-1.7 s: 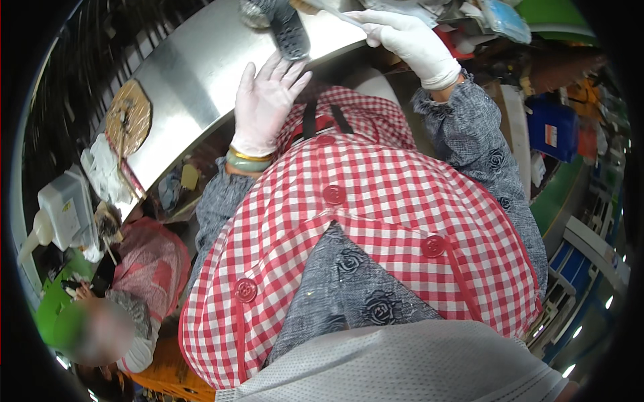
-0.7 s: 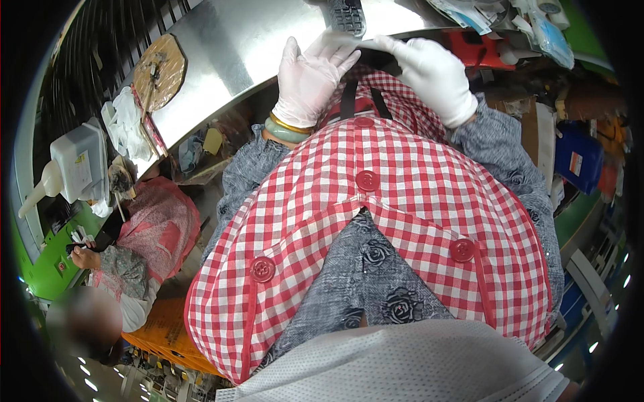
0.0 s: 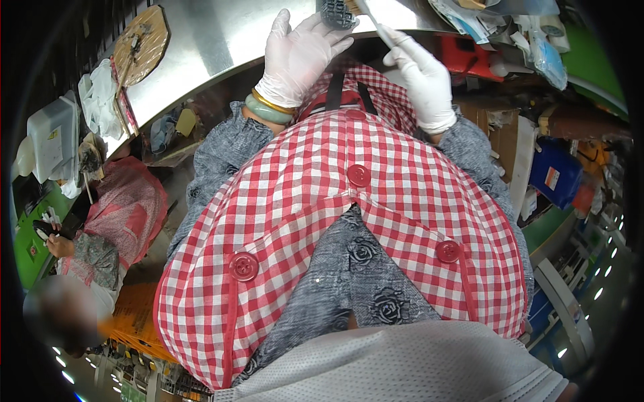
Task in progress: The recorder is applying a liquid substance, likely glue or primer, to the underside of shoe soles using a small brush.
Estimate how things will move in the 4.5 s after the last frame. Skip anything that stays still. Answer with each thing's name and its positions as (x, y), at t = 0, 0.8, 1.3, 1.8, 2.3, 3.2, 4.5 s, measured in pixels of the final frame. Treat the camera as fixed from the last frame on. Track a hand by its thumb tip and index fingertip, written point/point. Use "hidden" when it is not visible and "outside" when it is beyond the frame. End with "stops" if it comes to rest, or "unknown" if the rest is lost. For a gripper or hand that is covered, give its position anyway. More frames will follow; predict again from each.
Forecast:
small glue brush: (376, 24) (366, 8) outside (498, 31) (512, 47) (532, 35) outside
black shoe sole: (338, 7) outside outside hidden hidden hidden hidden
left hand: (286, 11)/(330, 10) (252, 3)/(297, 0) outside unknown
right hand: (397, 55)/(389, 32) (407, 25)/(393, 6) (473, 5)/outside (485, 59)/(504, 40) (489, 66)/(502, 46) (516, 62)/(517, 39) (449, 1)/outside

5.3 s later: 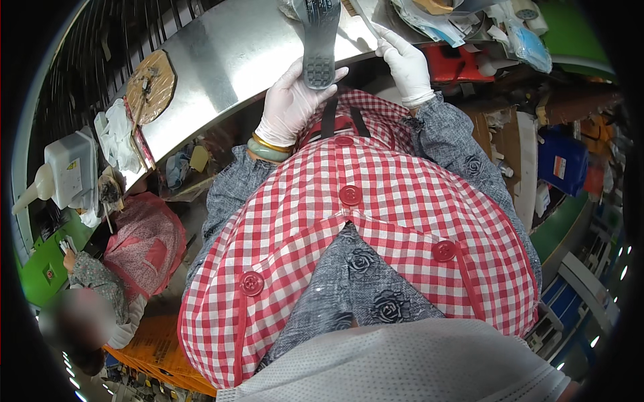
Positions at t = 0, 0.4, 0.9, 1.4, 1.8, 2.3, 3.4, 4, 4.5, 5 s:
small glue brush: (364, 20) (358, 14) (376, 2) (361, 3) (343, 6) (386, 2) (376, 24) (373, 30) (360, 56) (355, 52)
black shoe sole: (320, 35) (320, 43) (322, 43) (339, 36) (339, 33) (345, 11) (339, 31) (339, 37) (336, 44) (330, 50)
left hand: (296, 60)/(322, 52) (289, 71)/(315, 63) (282, 75)/(308, 67) (304, 72)/(331, 63) (318, 65)/(341, 53) (317, 38)/(341, 27) (300, 54)/(336, 50) (292, 60)/(336, 52) (285, 63)/(327, 54) (278, 64)/(322, 51)
right hand: (376, 46)/(369, 30) (379, 33)/(371, 22) (389, 10)/(385, 3) outside (378, 16)/outside (413, 22)/(397, 1) (392, 37)/(380, 17) (389, 47)/(375, 29) (396, 79)/(371, 61) (397, 74)/(369, 57)

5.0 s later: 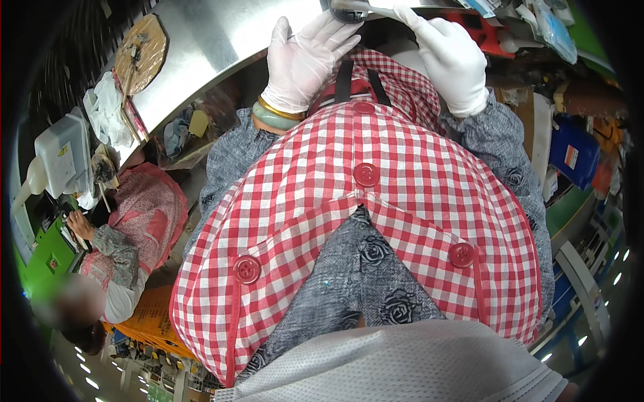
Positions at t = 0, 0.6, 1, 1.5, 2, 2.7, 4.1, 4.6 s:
small glue brush: (376, 11) (379, 15) outside outside outside outside (546, 9) outside
black shoe sole: (347, 6) (332, 3) outside outside outside hidden hidden hidden
left hand: (283, 20)/(336, 8) (279, 13)/(328, 5) (230, 25)/(277, 8) (232, 8)/outside outside unknown
right hand: (424, 41)/(394, 17) (402, 46)/(391, 24) outside (406, 4)/outside outside outside (554, 50)/(551, 25) (535, 11)/(528, 1)

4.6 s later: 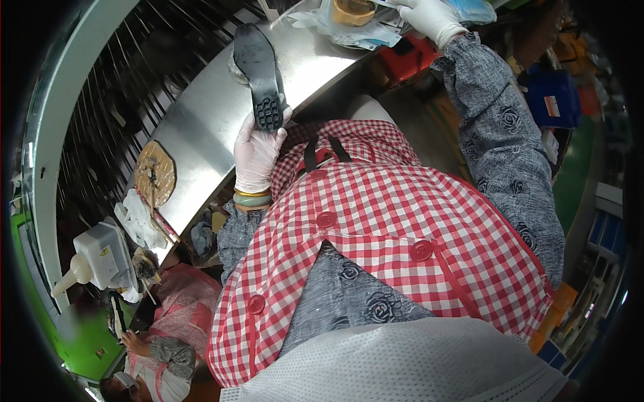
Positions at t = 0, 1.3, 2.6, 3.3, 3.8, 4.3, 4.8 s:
small glue brush: (384, 3) (278, 87) (298, 66) (289, 56) (269, 70) (274, 68) (256, 77)
black shoe sole: (261, 76) (256, 110) (262, 109) (258, 125) (252, 130) (264, 120) (275, 114)
left hand: (247, 115)/(268, 100) (246, 130)/(261, 112) (257, 131)/(272, 112) (250, 152)/(265, 136) (238, 160)/(253, 142) (263, 150)/(277, 130) (278, 143)/(283, 118)
right hand: (402, 12)/(395, 8) (308, 80)/(289, 78) (312, 82)/(305, 70) (303, 64)/(296, 54) (296, 61)/(279, 56) (295, 70)/(288, 63) (280, 84)/(258, 77)

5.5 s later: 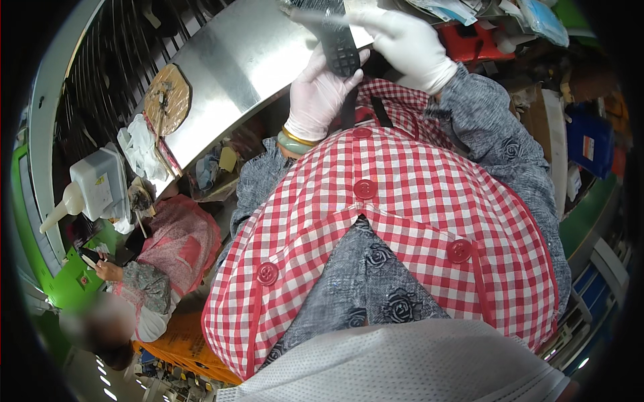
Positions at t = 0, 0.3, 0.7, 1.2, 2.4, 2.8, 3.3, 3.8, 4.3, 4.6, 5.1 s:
small glue brush: (330, 17) (348, 11) (354, 45) (333, 28) (375, 46) (350, 53) (320, 91) (319, 50) (310, 5) outside outside
black shoe sole: (332, 32) (331, 24) (329, 26) (341, 33) (329, 52) (321, 45) (287, 59) (280, 39) (280, 35) (286, 33) (294, 33)
left hand: (320, 55)/(338, 34) (317, 41)/(340, 25) (297, 51)/(327, 31) (300, 60)/(338, 42) (289, 61)/(330, 47) (286, 61)/(324, 47) (253, 77)/(288, 58) (234, 75)/(266, 55) (237, 69)/(256, 57) (236, 73)/(257, 60) (256, 76)/(277, 64)
right hand: (371, 29)/(353, 15) (389, 30)/(378, 14) (388, 56)/(376, 41) (375, 40)/(362, 23) (393, 68)/(382, 49) (382, 68)/(372, 52) (364, 81)/(335, 74) (362, 43)/(336, 34) outside outside outside

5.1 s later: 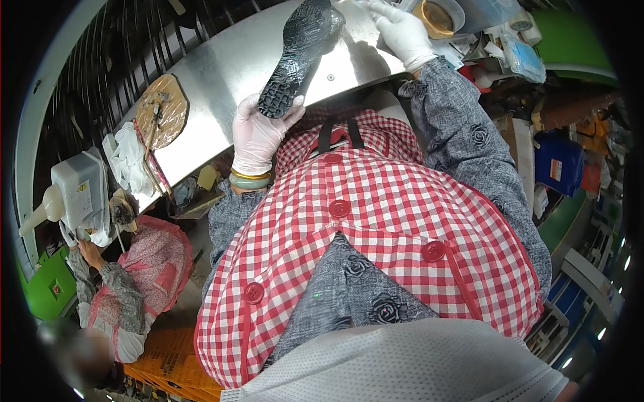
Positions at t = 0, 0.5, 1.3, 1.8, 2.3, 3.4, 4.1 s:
small glue brush: (362, 5) (335, 43) (337, 27) (439, 8) (422, 18) (330, 40) (363, 48)
black shoe sole: (297, 57) (291, 63) (281, 59) (76, 60) hidden hidden hidden
left hand: (257, 94)/(277, 84) (261, 84)/(285, 66) (250, 79)/(276, 60) (50, 164)/(66, 79) unknown
right hand: (380, 24)/(371, 11) (356, 53)/(344, 40) (355, 53)/(345, 30) (430, 49)/(431, 17) (414, 50)/(406, 28) (334, 72)/(329, 66) (359, 74)/(353, 61)

